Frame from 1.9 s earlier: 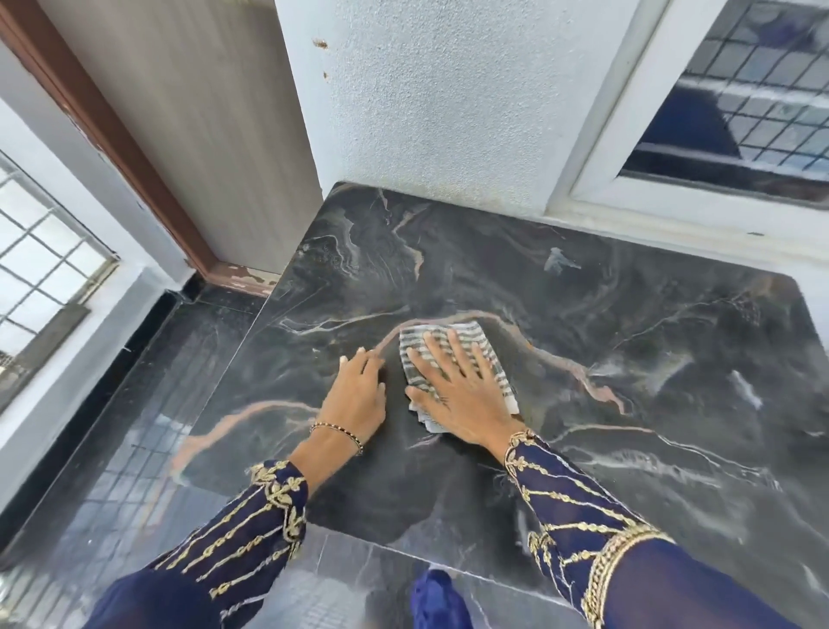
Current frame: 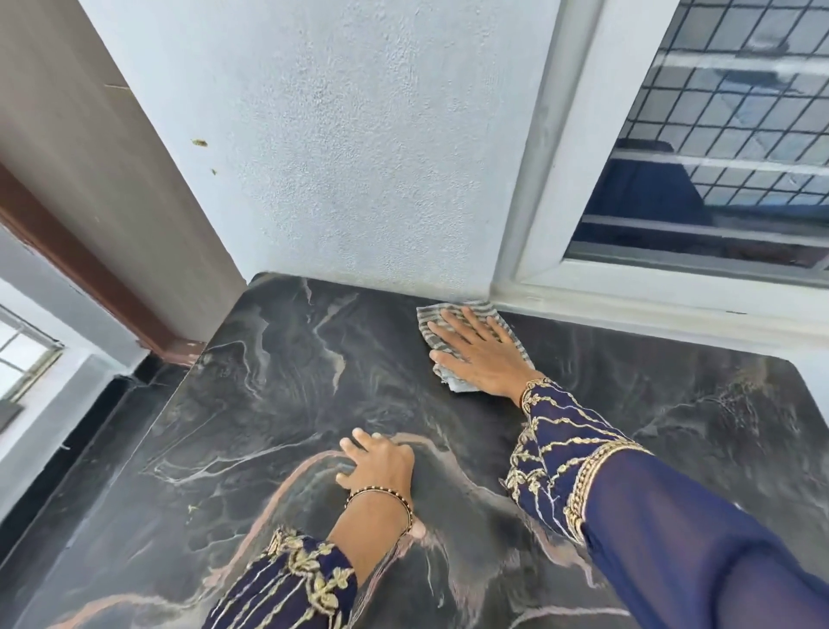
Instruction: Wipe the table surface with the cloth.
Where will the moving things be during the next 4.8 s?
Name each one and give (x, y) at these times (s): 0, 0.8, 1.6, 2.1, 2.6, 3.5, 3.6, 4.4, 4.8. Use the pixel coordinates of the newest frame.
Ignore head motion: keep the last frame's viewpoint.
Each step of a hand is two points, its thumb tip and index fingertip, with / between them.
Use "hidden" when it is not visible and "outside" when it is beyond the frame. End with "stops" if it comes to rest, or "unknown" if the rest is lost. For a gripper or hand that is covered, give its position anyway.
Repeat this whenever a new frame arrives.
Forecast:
grey striped cloth: (471, 344) (544, 359) outside outside (619, 575) (601, 350) (605, 355) (675, 441) outside
left hand: (411, 510)/(373, 438) (418, 533)/(375, 447) outside/(371, 625) outside outside/(569, 581) (601, 583)/(531, 449) (603, 585)/(531, 450) (604, 588)/(535, 454) (602, 615)/(580, 547)
right hand: (437, 354)/(433, 319) (503, 366)/(508, 330) outside outside (587, 594)/(562, 538) (571, 362)/(559, 330) (576, 363)/(562, 331) (630, 457)/(628, 406) outside/(652, 603)

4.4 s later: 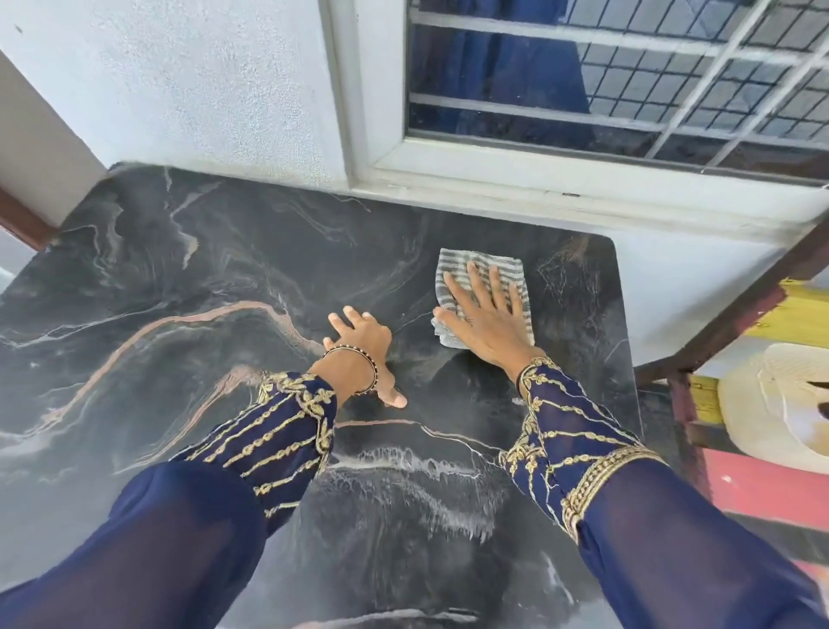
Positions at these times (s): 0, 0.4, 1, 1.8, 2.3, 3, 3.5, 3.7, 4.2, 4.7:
grey striped cloth: (482, 297) (464, 423) (484, 572) (526, 388) (535, 270) (577, 262) (577, 322) (584, 386) (601, 562) outside
left hand: (399, 406)/(361, 312) (385, 420)/(377, 374) (375, 554)/(397, 511) (497, 412)/(490, 350) (510, 385)/(465, 298) (509, 386)/(465, 299) (510, 388)/(467, 301) (512, 392)/(507, 342) (444, 609)/(443, 567) outside/(439, 596)
right hand: (441, 310)/(451, 272) (412, 466)/(425, 409) outside/(451, 590) (510, 402)/(514, 354) (519, 265)/(519, 235) (562, 259)/(570, 232) (559, 335)/(570, 298) (556, 425)/(579, 369) outside/(604, 592) outside

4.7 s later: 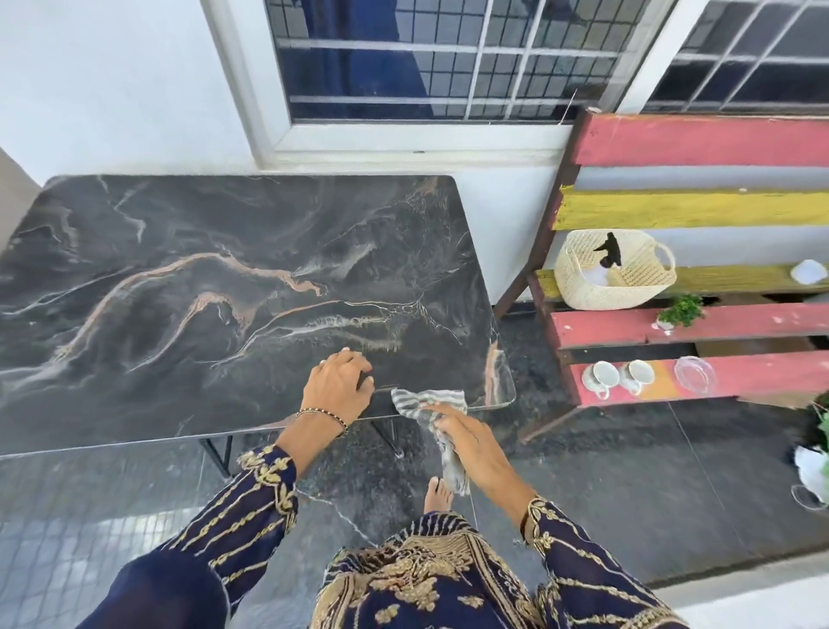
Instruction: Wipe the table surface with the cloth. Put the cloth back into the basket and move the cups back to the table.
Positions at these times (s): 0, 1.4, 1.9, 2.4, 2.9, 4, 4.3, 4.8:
grey striped cloth: (437, 421) (642, 268) (616, 277) stops
white cup: (601, 376) (601, 376) (601, 376) (599, 379) (588, 360) (244, 333) (200, 351) (197, 355)
white cup: (637, 374) (637, 374) (637, 374) (632, 369) (631, 350) (311, 321) (275, 332) (260, 345)
left hand: (367, 376)/(366, 368) (588, 293)/(587, 301) (600, 314)/(598, 320) (600, 363)/(598, 354) (589, 339)/(586, 337) (216, 308)/(220, 309) (164, 325)/(173, 321) (157, 331)/(168, 323)
right hand: (441, 423)/(421, 415) (668, 244)/(662, 245) (654, 264)/(653, 259) (622, 369)/(629, 355) (626, 355)/(629, 335) (294, 339)/(305, 300) (258, 348)/(273, 313) (242, 359)/(258, 322)

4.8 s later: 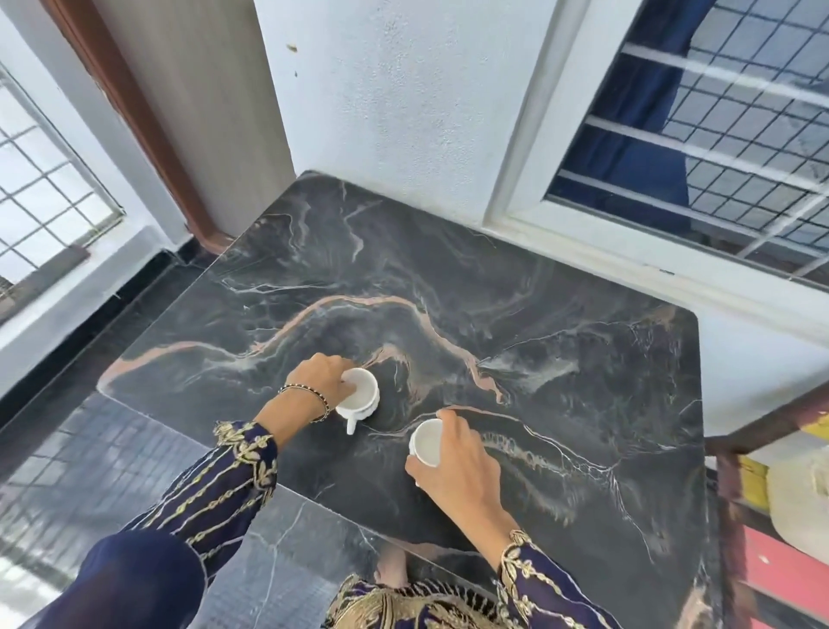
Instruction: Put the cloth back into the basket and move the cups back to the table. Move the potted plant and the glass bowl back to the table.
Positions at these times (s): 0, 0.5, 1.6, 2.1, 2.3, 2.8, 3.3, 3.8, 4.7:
white cup: (356, 393) (360, 390) (325, 390) stops
white cup: (430, 444) (436, 444) (391, 413) stops
small green potted plant: outside outside outside outside outside outside outside outside (688, 377)
clear glass bowl: outside outside outside outside outside outside outside outside (770, 485)
left hand: (346, 380)/(355, 368) (367, 388)/(346, 365) (450, 406)/(443, 361) (754, 519)/(733, 474) outside outside outside outside (704, 393)/(708, 375)
right hand: (410, 455)/(438, 415) (421, 455)/(467, 410) (470, 456)/(509, 407) (723, 530)/(747, 505) outside outside outside outside (700, 490)/(718, 423)

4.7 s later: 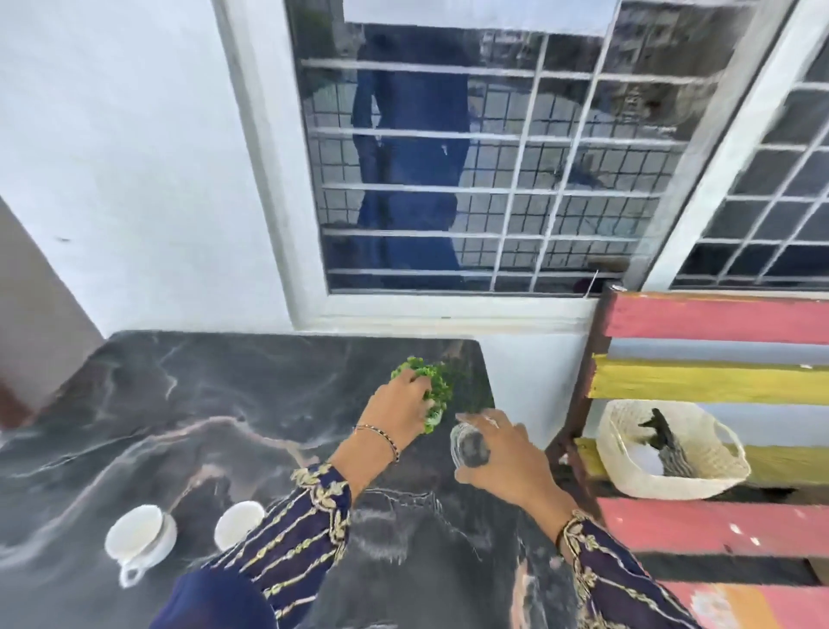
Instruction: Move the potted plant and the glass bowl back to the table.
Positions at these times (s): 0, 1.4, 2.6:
small green potted plant: (424, 390) (298, 355) (165, 344)
clear glass bowl: (475, 445) (380, 352) (354, 356)
left hand: (420, 397)/(426, 383) (296, 350)/(298, 347) (148, 352)/(157, 348)
right hand: (455, 474)/(455, 416) (358, 376)/(370, 348) (246, 399)/(263, 384)

